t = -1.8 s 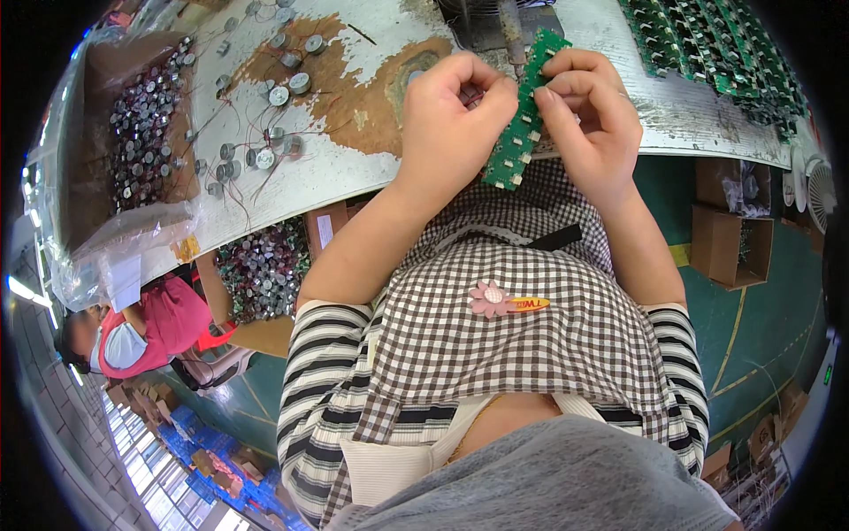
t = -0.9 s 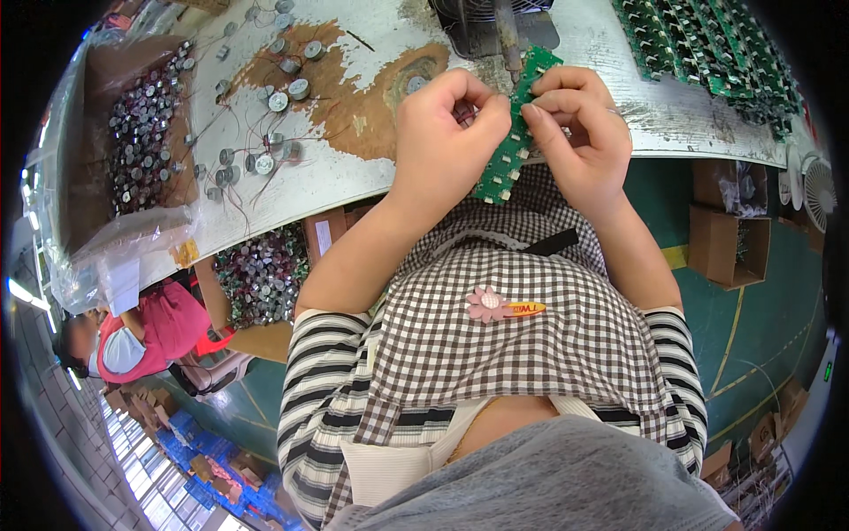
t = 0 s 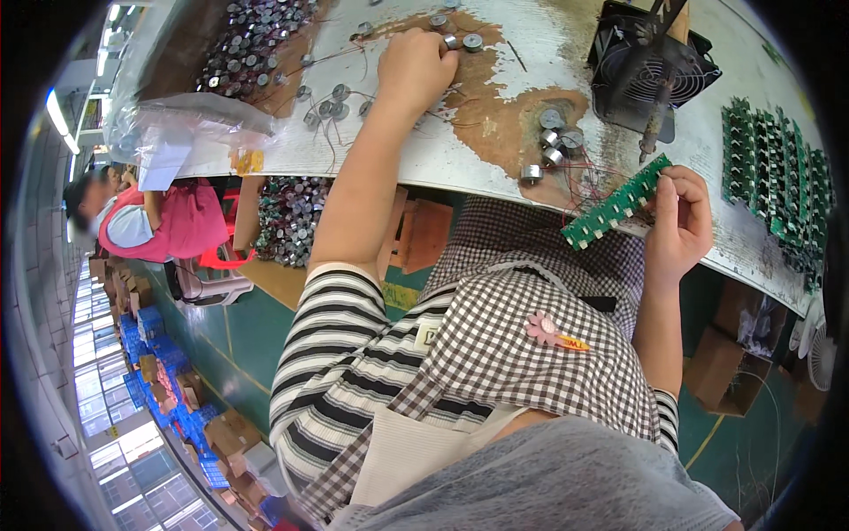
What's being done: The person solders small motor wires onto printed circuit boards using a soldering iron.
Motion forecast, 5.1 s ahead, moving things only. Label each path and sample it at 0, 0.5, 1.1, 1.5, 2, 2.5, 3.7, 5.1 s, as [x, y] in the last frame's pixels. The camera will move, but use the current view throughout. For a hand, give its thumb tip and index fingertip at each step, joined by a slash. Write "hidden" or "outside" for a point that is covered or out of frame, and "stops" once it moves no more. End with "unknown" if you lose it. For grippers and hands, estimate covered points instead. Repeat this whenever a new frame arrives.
left hand: [454, 52]/[436, 50] [531, 114]/[540, 109] [502, 122]/[498, 118] [604, 182]/[598, 179] [620, 171]/[607, 172] [620, 168]/[609, 170] [518, 61]/[507, 46] [514, 112]/[509, 106]
right hand: [665, 181]/[666, 183] [661, 182]/[665, 185] [651, 185]/[657, 188] [636, 193]/[643, 193] [644, 192]/[649, 190] [644, 192]/[648, 189] [651, 192]/[654, 192] [665, 194]/[665, 194]

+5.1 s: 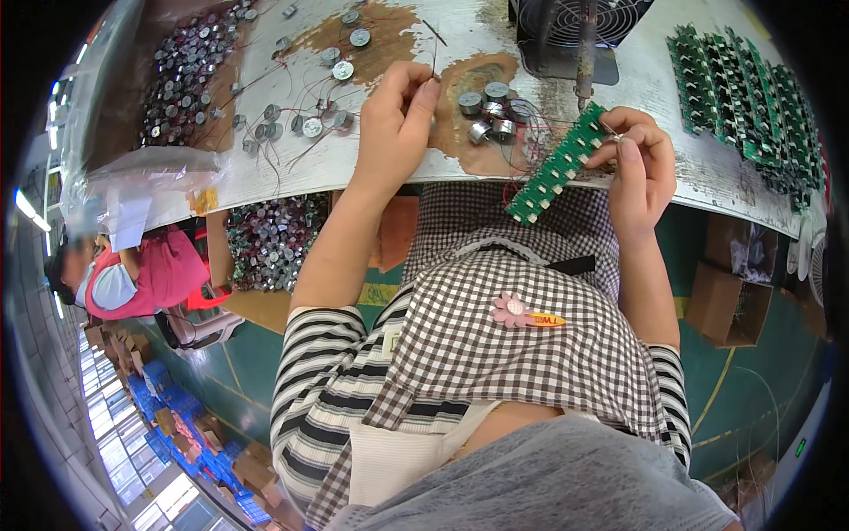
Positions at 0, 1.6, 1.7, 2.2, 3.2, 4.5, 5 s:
green circuit board strip: [560, 163] [548, 174] [548, 174] [551, 170] [478, 132] [476, 113] [456, 96]
thin solder wire: [612, 135] [587, 134] [587, 133] [587, 123] hidden hidden hidden
left hand: [438, 90]/[433, 85] [558, 123]/[549, 124] [559, 124]/[549, 124] [565, 117]/[555, 117] [404, 83]/[420, 75] [436, 90]/[454, 89] [449, 104]/[471, 108]
right hand: [618, 137]/[619, 138] [589, 146]/[596, 144] [588, 146]/[597, 145] [588, 135]/[597, 134] [589, 192]/[592, 172] [492, 100]/[486, 103] [484, 87]/[488, 84]

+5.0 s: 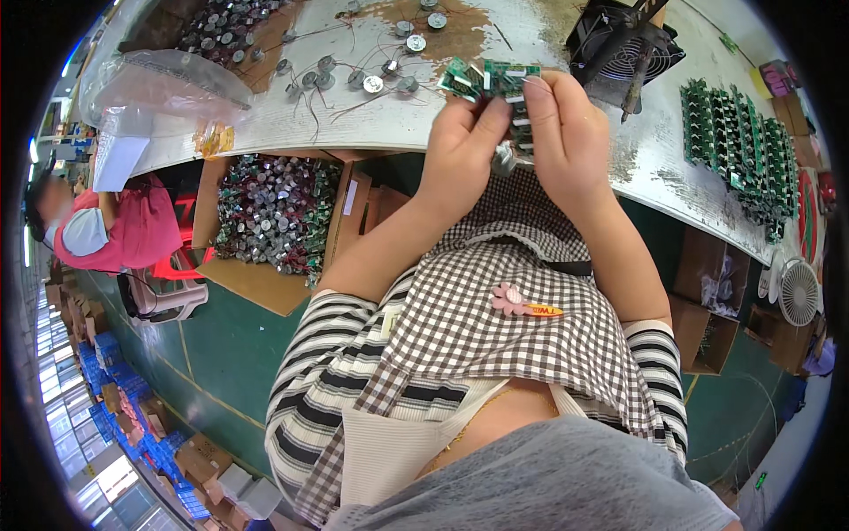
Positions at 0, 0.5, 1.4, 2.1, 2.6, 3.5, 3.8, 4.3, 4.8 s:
green circuit board strip: hidden hidden hidden [751, 142] [619, 172] [576, 150] [568, 157] [608, 146] [638, 136]
small round wired motor: [415, 44] [415, 44] [415, 44] [415, 44] [415, 44] [415, 44] [415, 44] [457, 90] [495, 142]
thin solder wire: hidden hidden hidden hidden [659, 232] [572, 193] [577, 184] [585, 174] [593, 165]
left hand: [493, 96]/[509, 106] [503, 104]/[529, 111] [294, 256]/[297, 235] [553, 247]/[575, 238] [600, 190]/[597, 206] [570, 195]/[559, 180] [558, 183]/[546, 175] [377, 37]/[374, 30] [486, 54]/[495, 49]
right hand: [530, 87]/[530, 87] [529, 123]/[531, 119] [499, 178]/[513, 168] [746, 162]/[751, 156] [604, 217]/[616, 228] [569, 204]/[573, 175] [581, 194]/[577, 180] [604, 171]/[602, 170] [613, 177]/[623, 180]

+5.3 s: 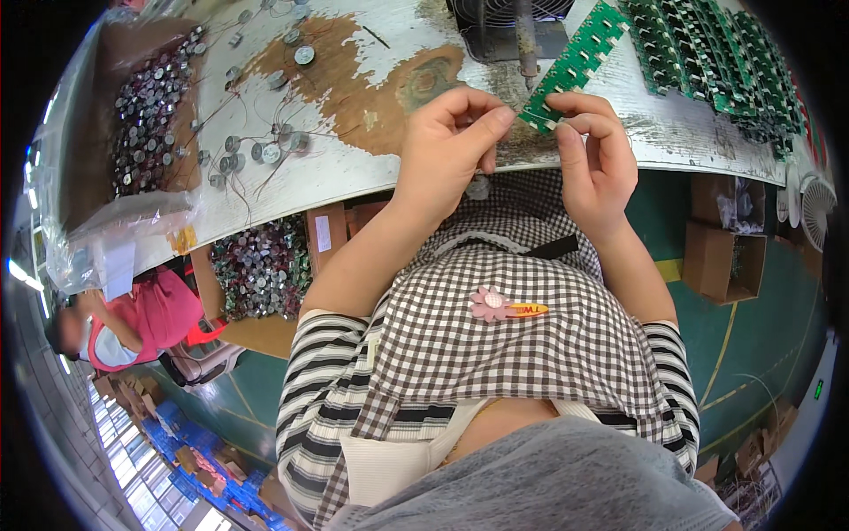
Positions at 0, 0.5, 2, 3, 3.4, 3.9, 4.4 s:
green circuit board strip: [574, 66] [578, 56] [574, 90] [563, 86] [563, 86] [563, 86] [560, 78]
small round wired motor: [478, 187] [491, 180] hidden [433, 71] stops
small round wired motor: [269, 153] [269, 153] [269, 153] [269, 153] [269, 153] [233, 96] hidden
thin solder wire: [547, 119] [549, 104] [588, 103] [574, 113] [571, 113] [571, 120] [541, 113]
left hand: [508, 114]/[505, 116] [517, 95]/[511, 102] [522, 129]/[514, 116] [264, 66]/[264, 56] [267, 120]/[256, 128] [207, 97]/[204, 96] [498, 116]/[501, 115]
right hand: [558, 128]/[569, 123] [559, 112]/[572, 109] [605, 106]/[600, 105] [584, 111]/[583, 113] [586, 109]/[584, 110] [585, 114]/[585, 115] [552, 118]/[562, 118]

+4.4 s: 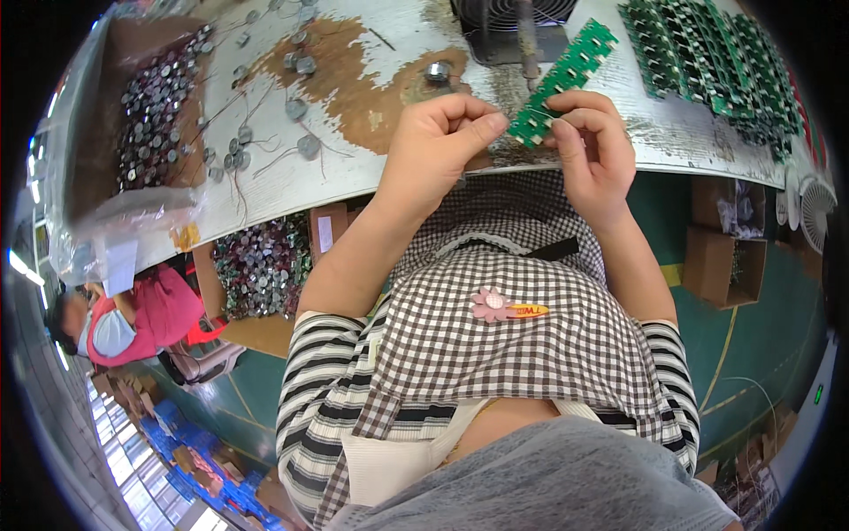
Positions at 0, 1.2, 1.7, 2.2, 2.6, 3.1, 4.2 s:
green circuit board strip: [562, 82] [571, 76] [567, 76] [564, 86] [567, 104] [562, 101] [556, 92]
thin solder wire: [544, 115] [547, 116] [547, 98] hidden hidden hidden [546, 112]
left hand: [502, 118]/[505, 117] [524, 120]/[516, 118] [525, 100]/[514, 105] [522, 115]/[514, 115] [371, 65]/[343, 34] [286, 85]/[286, 78] [520, 113]/[511, 120]
right hand: [555, 121]/[564, 121] [553, 120]/[566, 121] [552, 109]/[565, 110] [547, 123]/[561, 122] [594, 108]/[590, 107] [584, 111]/[584, 114] [555, 117]/[567, 118]

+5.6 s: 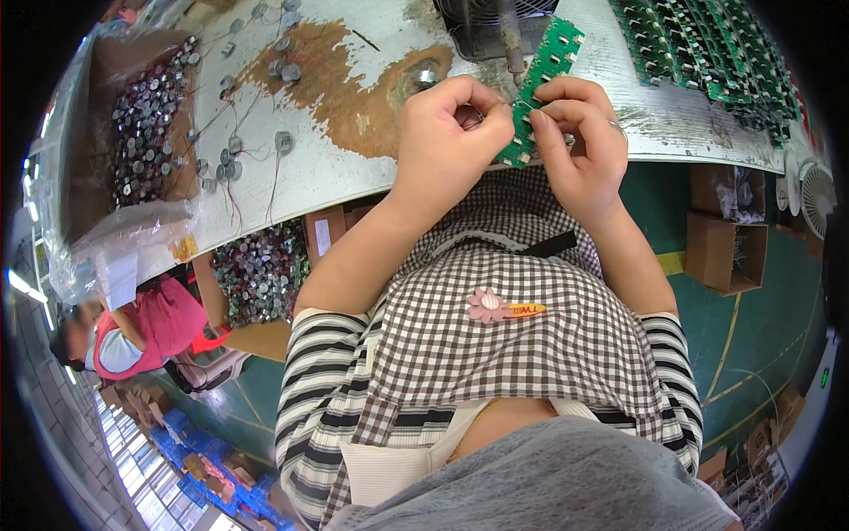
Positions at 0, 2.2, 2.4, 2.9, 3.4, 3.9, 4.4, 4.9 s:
green circuit board strip: [539, 93] [534, 104] [534, 97] [532, 109] [527, 111] [523, 123] [522, 127] [520, 131]
left hand: [504, 112]/[501, 114] [512, 111]/[506, 110] [515, 102]/[511, 101] [511, 118]/[505, 114] [505, 116]/[499, 117] [300, 32]/[297, 22] [296, 14]/[298, 3] [296, 27]/[300, 26]
right hand: [535, 115]/[546, 113] [544, 115]/[552, 112] [543, 105]/[551, 102] [543, 118]/[552, 114] [532, 118]/[542, 112] [571, 104]/[569, 103] [563, 101]/[564, 99] [557, 104]/[557, 103]

